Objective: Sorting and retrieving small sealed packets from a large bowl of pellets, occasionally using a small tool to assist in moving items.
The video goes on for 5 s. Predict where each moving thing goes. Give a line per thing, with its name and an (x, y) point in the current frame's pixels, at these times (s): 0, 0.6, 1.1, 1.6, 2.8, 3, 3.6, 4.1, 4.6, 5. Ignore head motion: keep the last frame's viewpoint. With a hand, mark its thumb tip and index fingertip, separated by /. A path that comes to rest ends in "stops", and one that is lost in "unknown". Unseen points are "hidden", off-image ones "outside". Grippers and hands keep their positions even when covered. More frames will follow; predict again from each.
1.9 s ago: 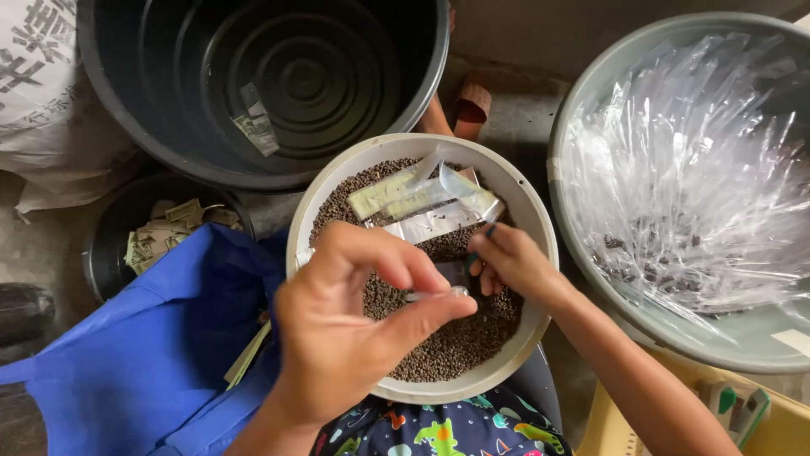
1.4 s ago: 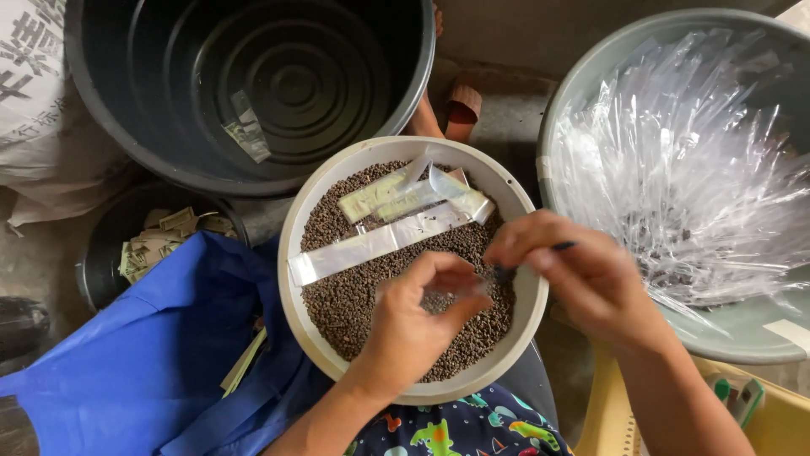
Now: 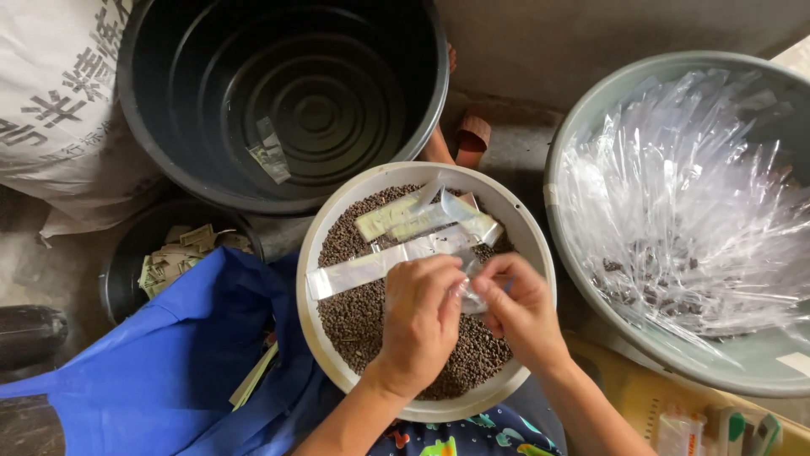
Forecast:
small blue spoon: hidden (522, 303) hidden hidden (471, 266) (469, 280) (536, 266) (624, 249) (503, 266) (524, 279)
clear plastic sleeve: (470, 281) (467, 298) (506, 206) hidden hidden hidden hidden hidden hidden hidden
clear plastic sleeve: hidden hidden hidden (438, 255) (431, 333) (425, 334) (447, 294) (523, 264) (485, 294) (479, 287)
left hand: (468, 282)/(464, 268) (483, 321)/(478, 304) (429, 217)/(425, 200) (444, 252)/(460, 252) (430, 419)/(398, 405) (459, 350)/(414, 329) (495, 287)/(473, 250) (475, 291)/(479, 310) (477, 301)/(495, 294) (478, 307)/(472, 288)
right hand: (480, 286)/(484, 280) (487, 299)/(490, 264) (555, 275)/(552, 268) (603, 245)/(618, 236) (468, 273)/(466, 275) (464, 275)/(464, 288) (474, 309)/(463, 288) (589, 241)/(591, 239) (493, 268)/(488, 278) (494, 287)/(490, 286)

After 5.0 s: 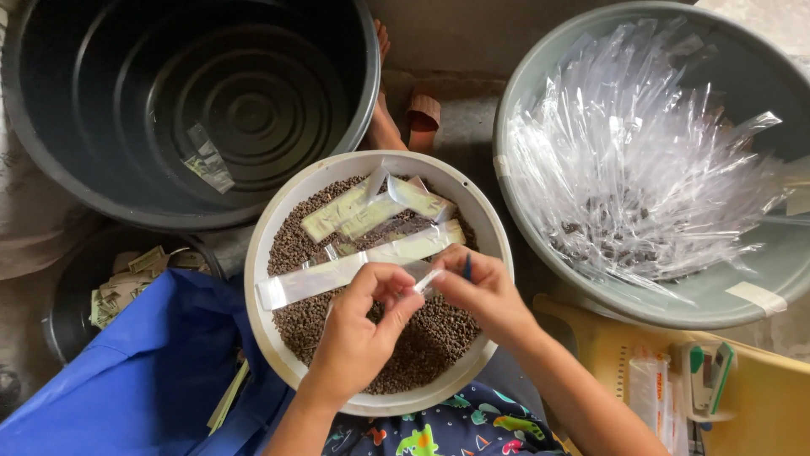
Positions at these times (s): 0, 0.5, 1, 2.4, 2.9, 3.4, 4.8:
small blue spoon: (467, 267) (452, 310) hidden hidden (415, 259) (468, 246) (434, 388)
clear plastic sleeve: (421, 282) (371, 250) (591, 186) hidden hidden hidden hidden
clear plastic sleeve: hidden hidden hidden (395, 328) (355, 360) (396, 327) (396, 359)
left hand: (420, 305)/(411, 286) (329, 206)/(334, 216) (448, 231)/(448, 228) (425, 333)/(430, 321) (373, 341)/(329, 335) (421, 315)/(397, 279) (405, 288)/(398, 278)
right hand: (439, 280)/(435, 279) (427, 302)/(423, 307) (592, 219)/(596, 218) (427, 324)/(410, 297) (408, 255)/(413, 273) (483, 236)/(461, 247) (408, 381)/(389, 377)

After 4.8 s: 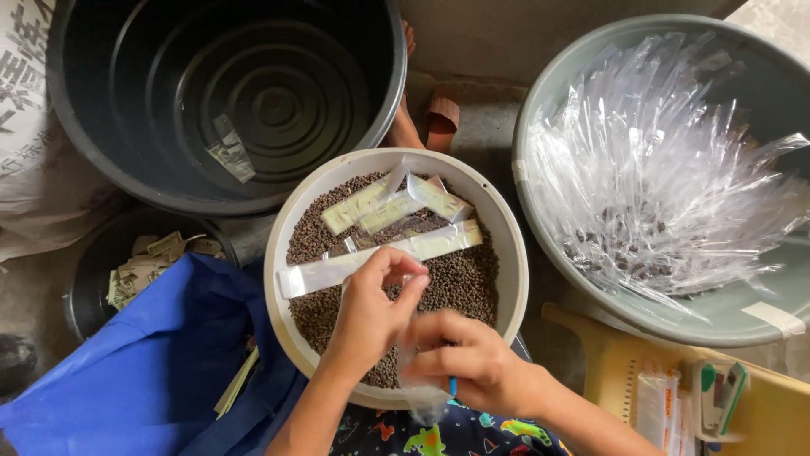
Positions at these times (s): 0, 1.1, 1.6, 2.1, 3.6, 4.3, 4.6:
small blue spoon: (452, 385) (463, 303) (460, 285) (456, 266) (457, 288) (572, 231) (464, 356)
clear plastic sleeve: (415, 355) (413, 263) (617, 199) hidden hidden hidden hidden
clear plastic sleeve: hidden hidden (381, 260) (417, 255) (391, 318) (483, 255) (410, 302)
left hand: (425, 285)/(418, 276) (397, 238)/(405, 244) (463, 241)/(465, 231) (444, 242)/(452, 239) (456, 338)/(432, 300) (438, 289)/(447, 306) (404, 262)/(407, 239)
right hand: (426, 378)/(409, 372) (435, 295)/(430, 297) (607, 237)/(619, 225) (456, 255)/(445, 226) (456, 279)/(452, 287) (542, 219)/(541, 231) (433, 356)/(420, 352)

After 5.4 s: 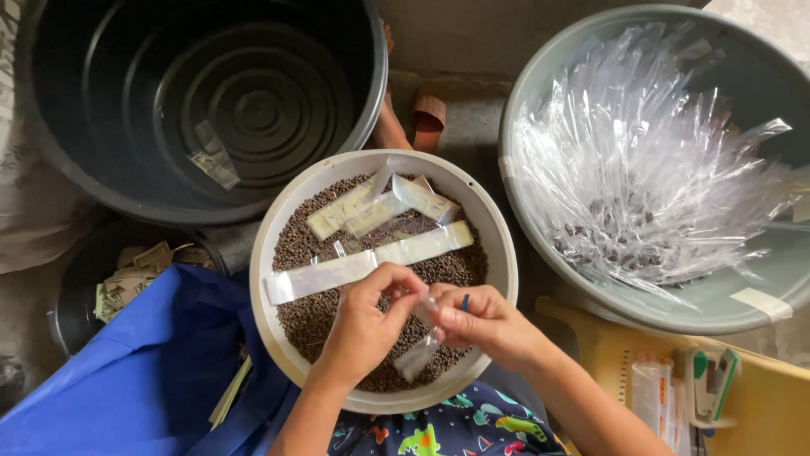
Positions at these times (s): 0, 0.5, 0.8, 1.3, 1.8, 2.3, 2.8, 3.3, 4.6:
small blue spoon: (464, 303) (490, 307) (472, 291) (442, 263) (446, 290) (403, 282) (459, 273) hidden (443, 263)
clear plastic sleeve: (424, 332) (401, 231) (607, 192) hidden hidden hidden hidden hidden hidden
clear plastic sleeve: hidden hidden (372, 260) (399, 259) (371, 281) (288, 350) (377, 309) (385, 298) (401, 255)
left hand: (421, 301)/(422, 294) (339, 171)/(342, 173) (454, 240)/(458, 228) (432, 250)/(443, 246) (423, 263)/(429, 260) (350, 363)/(266, 335) (430, 336)/(405, 295) (419, 313)/(404, 299) (396, 282)/(397, 277)
right hand: (440, 316)/(439, 336) (455, 302)/(459, 311) (600, 231)/(605, 225) (429, 262)/(418, 223) (451, 278)/(447, 232) (397, 301)/(393, 303) (473, 252)/(457, 254) (406, 315)/(401, 288) (417, 265)/(436, 259)

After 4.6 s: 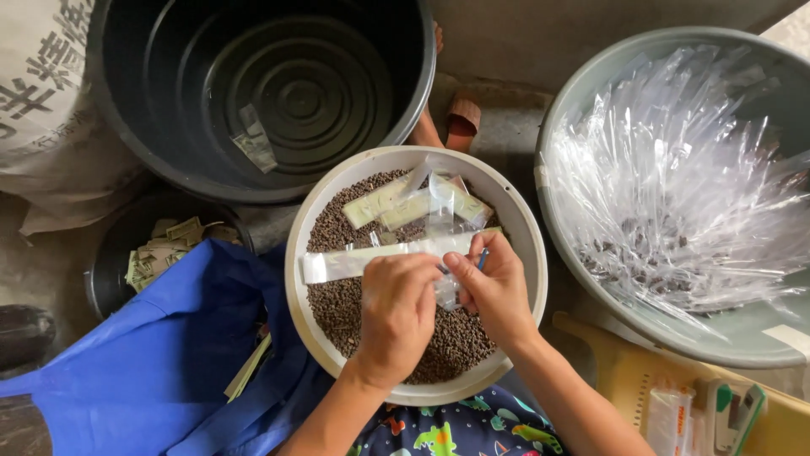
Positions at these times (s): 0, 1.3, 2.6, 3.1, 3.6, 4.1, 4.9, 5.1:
small blue spoon: (481, 260) (527, 292) (468, 300) (441, 310) (456, 283) (467, 260) (522, 260) (547, 249)
clear plastic sleeve: (442, 247) (464, 214) hidden hidden hidden hidden hidden hidden
clear plastic sleeve: hidden hidden (441, 271) (417, 284) (450, 250) (405, 348) (446, 322) (459, 304)
left hand: (437, 273)/(442, 268) (428, 132)/(432, 143) (462, 256)/(455, 246) (426, 255)/(428, 243) (453, 277)/(463, 269) (431, 312)/(384, 298) (487, 338)/(476, 322) (490, 316)/(477, 291)
right hand: (455, 259)/(474, 255) (499, 277)/(493, 286) (478, 282)/(472, 244) (448, 290)/(439, 258) (440, 289)/(434, 293) (459, 266)/(458, 278) (530, 233)/(513, 254) (566, 244)/(543, 251)

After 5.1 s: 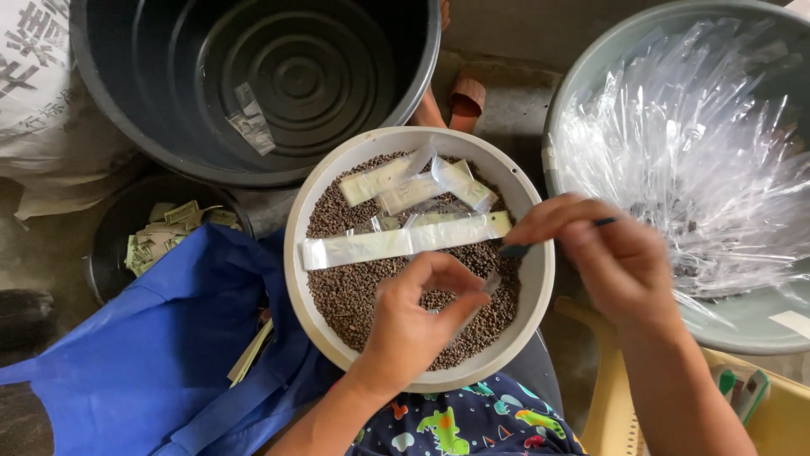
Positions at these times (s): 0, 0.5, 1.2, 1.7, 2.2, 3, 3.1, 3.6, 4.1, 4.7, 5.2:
small blue spoon: (547, 238) (520, 237) (492, 237) (517, 265) (492, 301) (661, 226) (625, 240) (452, 268) (499, 262) (490, 233) (519, 245)
clear plastic sleeve: (456, 294) (463, 260) (474, 277) (473, 279) (424, 232) (644, 192) hidden hidden hidden hidden hidden
clear plastic sleeve: hidden hidden hidden hidden hidden (402, 243) (398, 243) (404, 287) (442, 312) (451, 294) (451, 259)
left hand: (487, 306)/(474, 281) (525, 321)/(491, 223) (458, 278)/(481, 271) (453, 273)/(456, 261) (388, 177)/(393, 192) (479, 232)/(485, 226) (479, 233)/(484, 226) (401, 343)/(341, 314) (479, 330)/(456, 302) (458, 276)/(463, 271) (447, 270)/(461, 261)
right hand: (566, 232)/(543, 240) (469, 284)/(463, 276) (478, 243)/(476, 252) (494, 275)/(490, 293) (463, 289)/(458, 296) (643, 215)/(650, 204) (641, 210)/(603, 222) (457, 270)/(451, 274) (503, 237)/(494, 261) (473, 243)/(471, 235) (495, 251)/(488, 243)

